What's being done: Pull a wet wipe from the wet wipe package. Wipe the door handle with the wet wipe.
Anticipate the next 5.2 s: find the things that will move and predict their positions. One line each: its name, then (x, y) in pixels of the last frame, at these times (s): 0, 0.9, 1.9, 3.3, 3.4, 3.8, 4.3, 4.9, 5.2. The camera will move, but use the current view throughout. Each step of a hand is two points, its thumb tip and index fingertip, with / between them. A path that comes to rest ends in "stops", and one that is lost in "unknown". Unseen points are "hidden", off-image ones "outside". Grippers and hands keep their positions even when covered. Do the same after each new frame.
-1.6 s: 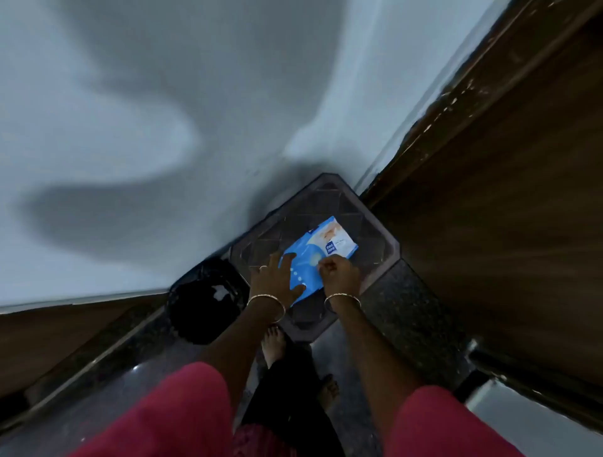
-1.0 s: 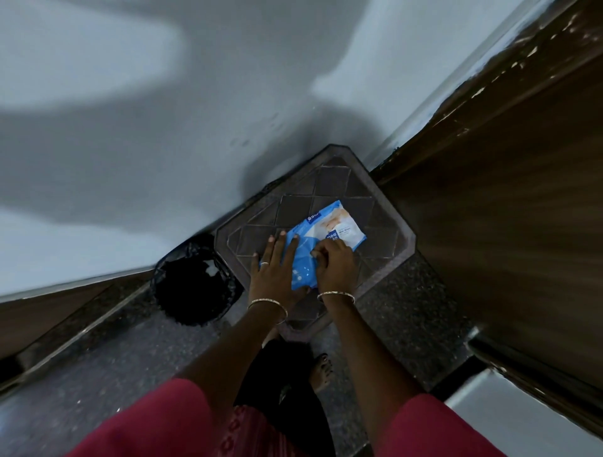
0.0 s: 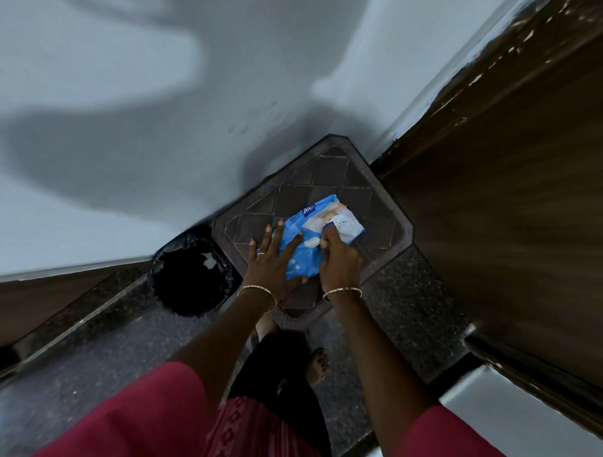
white wet wipe: (314, 242) (312, 245) (319, 240) (419, 291) (461, 306) outside hidden outside outside
left hand: (308, 277)/(299, 231) (304, 282)/(295, 235) (304, 282)/(296, 235) (308, 273)/(312, 262) (342, 268)/(342, 260) outside outside outside outside
right hand: (324, 244)/(326, 225) (329, 243)/(322, 242) (332, 230)/(334, 234) (456, 257)/(424, 251) (504, 274)/(458, 247) outside unknown

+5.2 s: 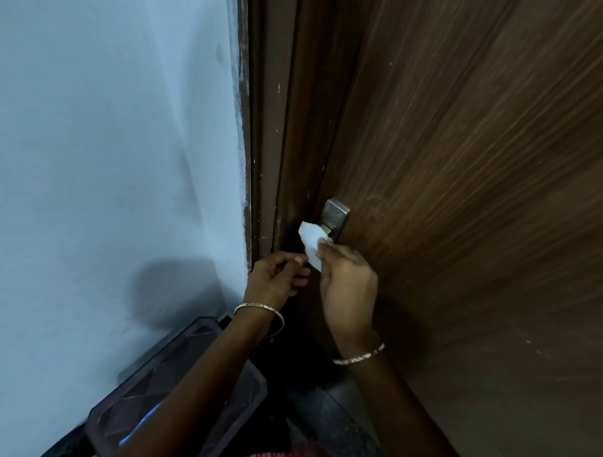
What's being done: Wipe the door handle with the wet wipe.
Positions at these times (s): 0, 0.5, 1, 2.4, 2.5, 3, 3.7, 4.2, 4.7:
white wet wipe: (314, 243) (325, 250) (332, 255) (340, 260) (346, 263) (330, 249) (326, 244) (323, 234) (323, 223)
left hand: (299, 257)/(308, 259) (303, 256)/(308, 262) (322, 254)/(324, 267) (350, 258)/(348, 264) (360, 265)/(357, 271) (329, 235)/(326, 243) (322, 231)/(317, 239) (315, 220)/(312, 237) (318, 213)/(309, 218)
right hand: (322, 263)/(320, 244) (336, 271)/(335, 254) (344, 274)/(344, 259) (381, 284)/(368, 280) (385, 283)/(373, 280) (386, 303)/(374, 298) (366, 270)/(362, 262) (357, 281)/(357, 269) (356, 280)/(355, 272)

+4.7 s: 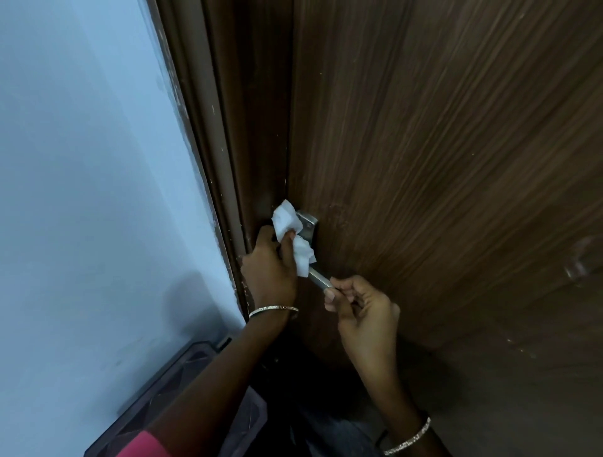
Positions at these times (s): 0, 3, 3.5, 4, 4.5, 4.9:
white wet wipe: (294, 236) (284, 223) (285, 227) (286, 230) stops
left hand: (287, 226)/(280, 233) (262, 225)/(294, 226) unknown
right hand: (331, 291)/(329, 283) (312, 287)/(315, 277) unknown

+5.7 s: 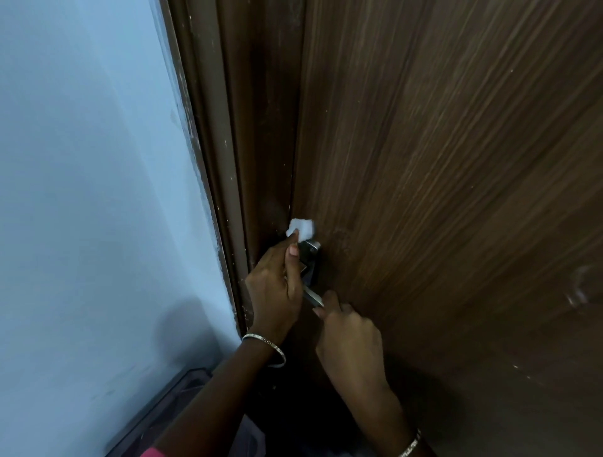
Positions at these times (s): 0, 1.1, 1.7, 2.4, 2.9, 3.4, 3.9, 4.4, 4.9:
white wet wipe: (301, 229) (290, 249) (290, 251) (298, 242) (309, 256) (296, 252) (298, 262) (298, 266) (285, 277)
left hand: (289, 248)/(296, 237) (278, 255)/(296, 275) (283, 258)/(298, 268) (307, 269)/(307, 238) (333, 284)/(329, 249) (301, 274)/(305, 245) (297, 259)/(296, 256) (295, 263)/(296, 270) (287, 282)/(293, 287)
right hand: (314, 305)/(318, 286) (314, 307)/(319, 296) (316, 308)/(320, 289) (313, 322)/(325, 285) (314, 332)/(326, 296) (321, 320)/(324, 290) (317, 306)/(321, 304) (318, 300)/(319, 305) (320, 301)/(317, 303)

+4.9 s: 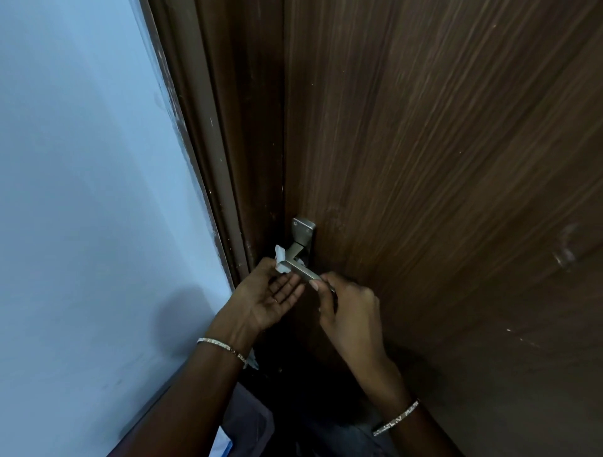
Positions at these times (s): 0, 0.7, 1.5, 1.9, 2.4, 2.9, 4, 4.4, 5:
white wet wipe: (283, 259) (293, 252) (288, 266) (294, 273) (300, 278) (334, 300) (322, 289) (297, 269) (293, 274)
left hand: (284, 263)/(290, 268) (290, 240)/(290, 250) (285, 262)/(300, 266) (298, 281)/(309, 279) (294, 267)/(294, 287) (277, 259)/(291, 244) (268, 262)/(287, 245) (270, 270)/(287, 246) (267, 282)/(287, 246)
right hand: (317, 279)/(315, 282) (316, 280)/(314, 284) (319, 279)/(314, 282) (346, 283)/(315, 285) (305, 276)/(282, 273) (335, 294)/(324, 288) (318, 298)/(318, 273) (289, 267)/(293, 259) (294, 259)/(296, 262)

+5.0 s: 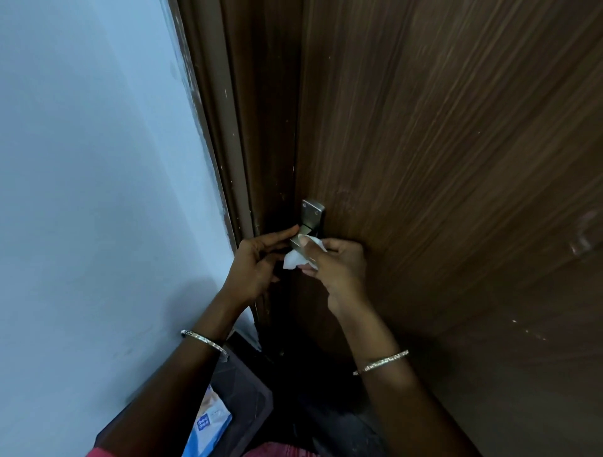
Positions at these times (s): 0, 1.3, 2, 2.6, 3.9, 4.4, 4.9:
white wet wipe: (300, 255) (331, 265) (307, 223) (305, 208) (300, 205) (319, 245) (315, 244)
right hand: (301, 240)/(303, 244) (340, 268)/(325, 254) (317, 230)/(317, 216) (323, 210)/(325, 209) (301, 228)/(308, 201) (336, 252)/(332, 242) (323, 242)/(317, 243)

